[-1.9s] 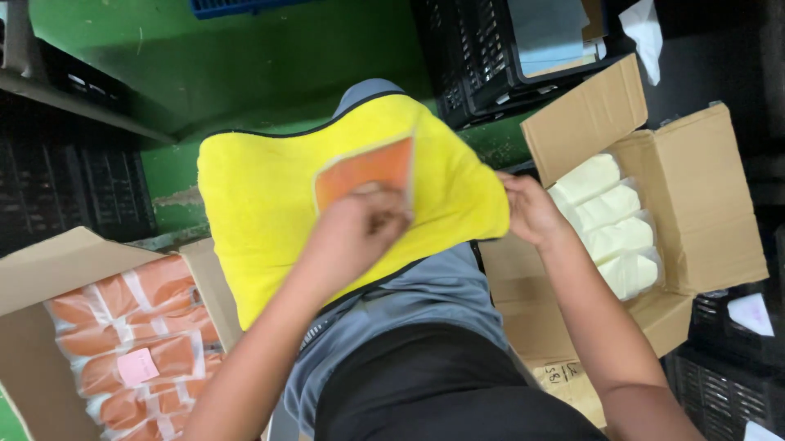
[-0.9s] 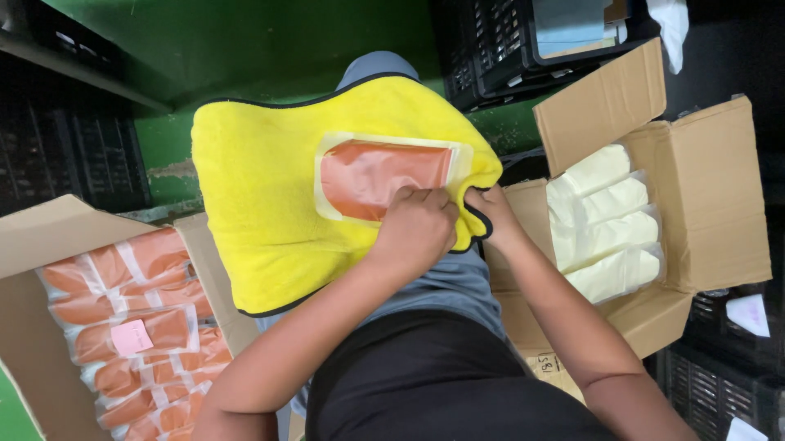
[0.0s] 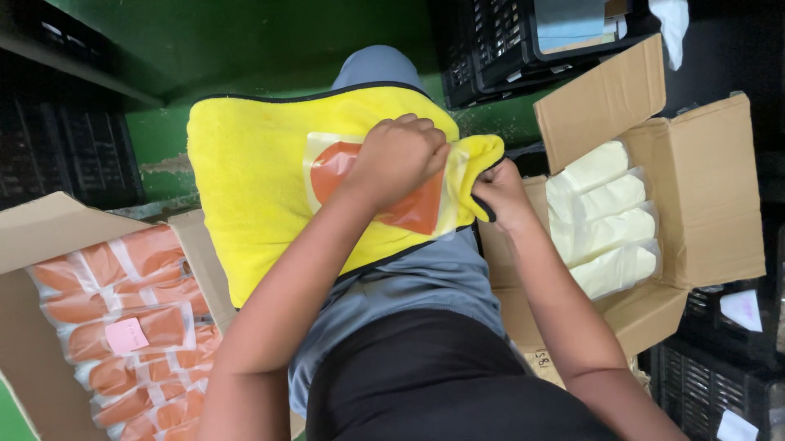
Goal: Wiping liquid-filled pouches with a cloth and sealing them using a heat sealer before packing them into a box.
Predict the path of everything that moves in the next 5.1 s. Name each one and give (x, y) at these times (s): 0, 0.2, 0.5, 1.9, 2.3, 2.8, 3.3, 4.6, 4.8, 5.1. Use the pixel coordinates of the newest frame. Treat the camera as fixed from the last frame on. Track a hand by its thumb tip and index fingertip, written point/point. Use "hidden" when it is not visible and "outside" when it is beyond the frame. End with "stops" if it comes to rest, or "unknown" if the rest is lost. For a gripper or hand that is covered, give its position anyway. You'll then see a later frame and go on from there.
left hand: (449, 148)/(434, 150) (448, 154)/(434, 157) (447, 157)/(431, 160) (443, 162)/(432, 166) (442, 161)/(433, 164) (436, 148)/(424, 156) (441, 150)/(428, 156) (446, 241)/(427, 237) (448, 229)/(439, 227) (459, 225)/(457, 225)
right hand: (461, 183)/(462, 165) (462, 171)/(459, 157) (450, 189)/(455, 160) (464, 172)/(464, 159) (472, 164)/(467, 156) (465, 160)/(455, 155) (483, 151)/(468, 149) (466, 172)/(460, 169) stops

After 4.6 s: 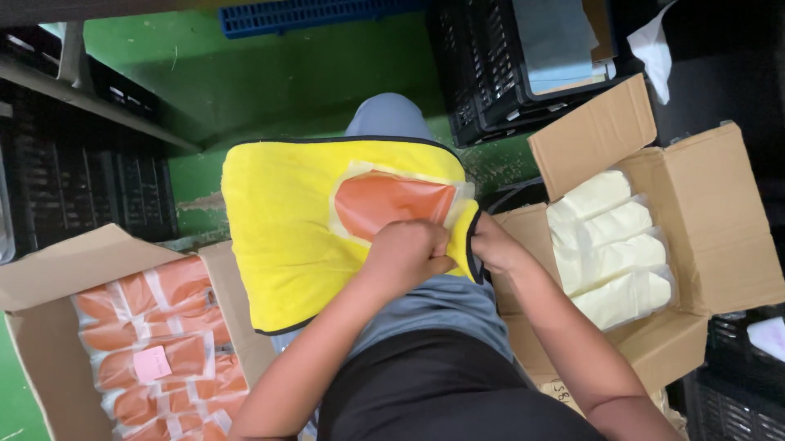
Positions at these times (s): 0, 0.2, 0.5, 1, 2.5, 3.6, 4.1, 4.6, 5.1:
yellow cloth with black trim: (343, 227) (342, 228) (341, 227) (343, 228) (339, 230) (358, 217) (315, 275) stops
clear pouch with orange filling: (395, 206) (395, 207) (391, 220) (398, 233) (388, 215) (368, 187) (355, 187) (347, 6) outside
left hand: (449, 261)/(431, 257) (451, 252)/(443, 249) (462, 248)/(461, 248) (445, 198)/(436, 197) (432, 175)/(425, 185) (335, 161)/(350, 167) (350, 185)/(346, 155) (386, 115)/(329, 30) outside
right hand: (470, 200)/(465, 198) (469, 200)/(465, 197) (468, 198)/(466, 196) (457, 215)/(463, 198) (444, 204)/(455, 200) (465, 98)/(456, 77) (384, 157)/(381, 158) outside unknown

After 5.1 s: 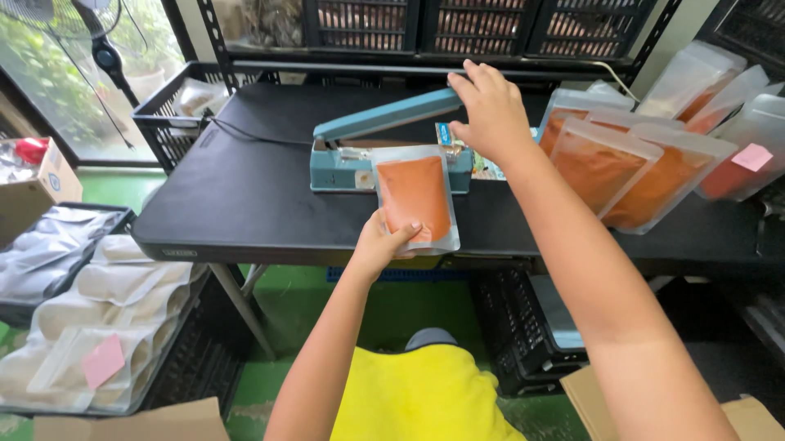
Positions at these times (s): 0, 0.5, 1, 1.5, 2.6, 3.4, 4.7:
clear pouch with orange filling: (415, 200) (410, 196) (406, 194) (407, 195) (407, 198) (405, 195) (538, 183)
left hand: (419, 222)/(412, 216) (414, 210)/(396, 199) (408, 212)/(390, 194) (409, 212)/(389, 194) (407, 212)/(387, 193) (409, 211)/(389, 194) (517, 224)/(498, 185)
right hand: (453, 129)/(453, 76) (456, 146)/(456, 98) (450, 178)/(456, 124) (458, 174)/(456, 123) (478, 150)/(455, 126) (477, 147)/(454, 127) (573, 122)/(572, 130)

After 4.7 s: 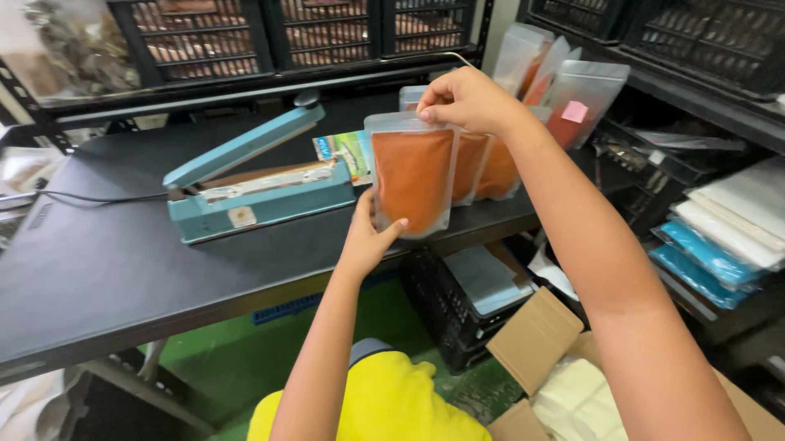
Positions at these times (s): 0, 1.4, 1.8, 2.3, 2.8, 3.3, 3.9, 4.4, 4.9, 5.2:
clear pouch with orange filling: (412, 175) (456, 142) (456, 142) (456, 142) hidden hidden hidden hidden hidden hidden
left hand: (404, 219)/(380, 185) (483, 221)/(443, 177) (470, 230)/(433, 190) (371, 245)/(340, 209) (182, 361)/(146, 337) outside outside outside outside outside
right hand: (422, 114)/(424, 121) (481, 172)/(518, 140) (496, 214)/(532, 173) (405, 226)/(426, 178) (216, 338)/(200, 285) outside outside outside outside outside

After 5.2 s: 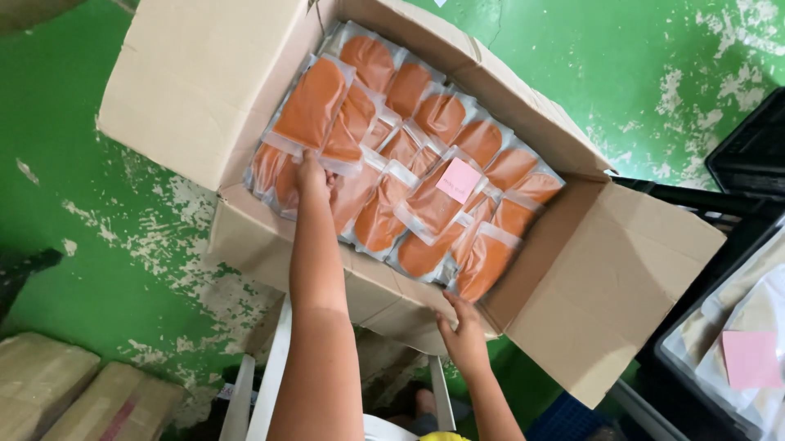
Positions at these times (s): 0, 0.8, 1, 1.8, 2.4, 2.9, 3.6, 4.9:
pair of clear pouches with orange filling: (326, 113) (461, 210) stops
clear pouch with orange filling: (286, 181) (286, 181) (286, 181) (286, 181) (286, 181) (304, 172) (440, 243) (568, 337)
left hand: (304, 148)/(323, 161) (452, 262)/(443, 251) (432, 242)/(416, 242) (353, 143)/(357, 127) (354, 141)/(351, 130) (358, 157)/(346, 133) (451, 213)/(440, 211) (540, 332)/(517, 324)
right hand: (440, 315)/(444, 294) (456, 298)/(462, 273) (455, 300)/(462, 275) (433, 304)/(436, 279) (444, 284)/(451, 257) (438, 290)/(445, 262) (437, 323)/(446, 295) (501, 353)/(509, 332)

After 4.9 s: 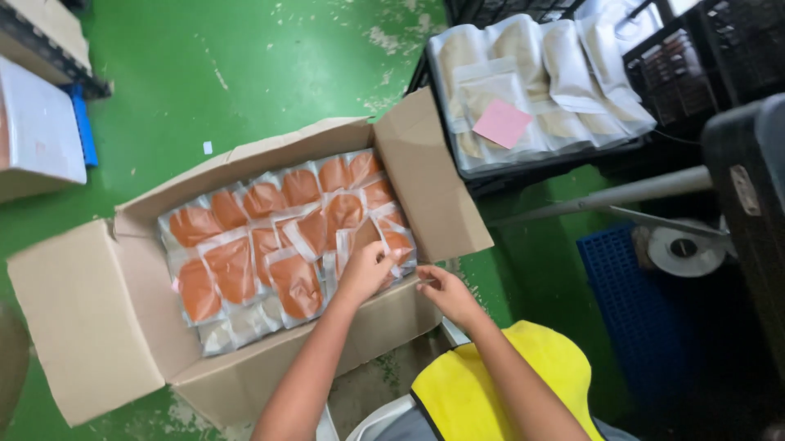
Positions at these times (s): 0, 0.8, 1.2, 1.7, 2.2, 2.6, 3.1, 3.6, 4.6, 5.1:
yellow cloth with black trim: (509, 386) (509, 386) (476, 431) (478, 408) (482, 409) (476, 404) (473, 381) (483, 393) (471, 380) (464, 374)
clear pouch with orange filling: (365, 247) (631, 393) outside outside outside outside outside outside outside outside
left hand: (400, 254)/(391, 264) (648, 411)/(625, 425) outside outside outside outside outside outside outside outside
right hand: (420, 288)/(415, 270) (593, 403)/(599, 375) outside outside outside outside outside outside outside outside

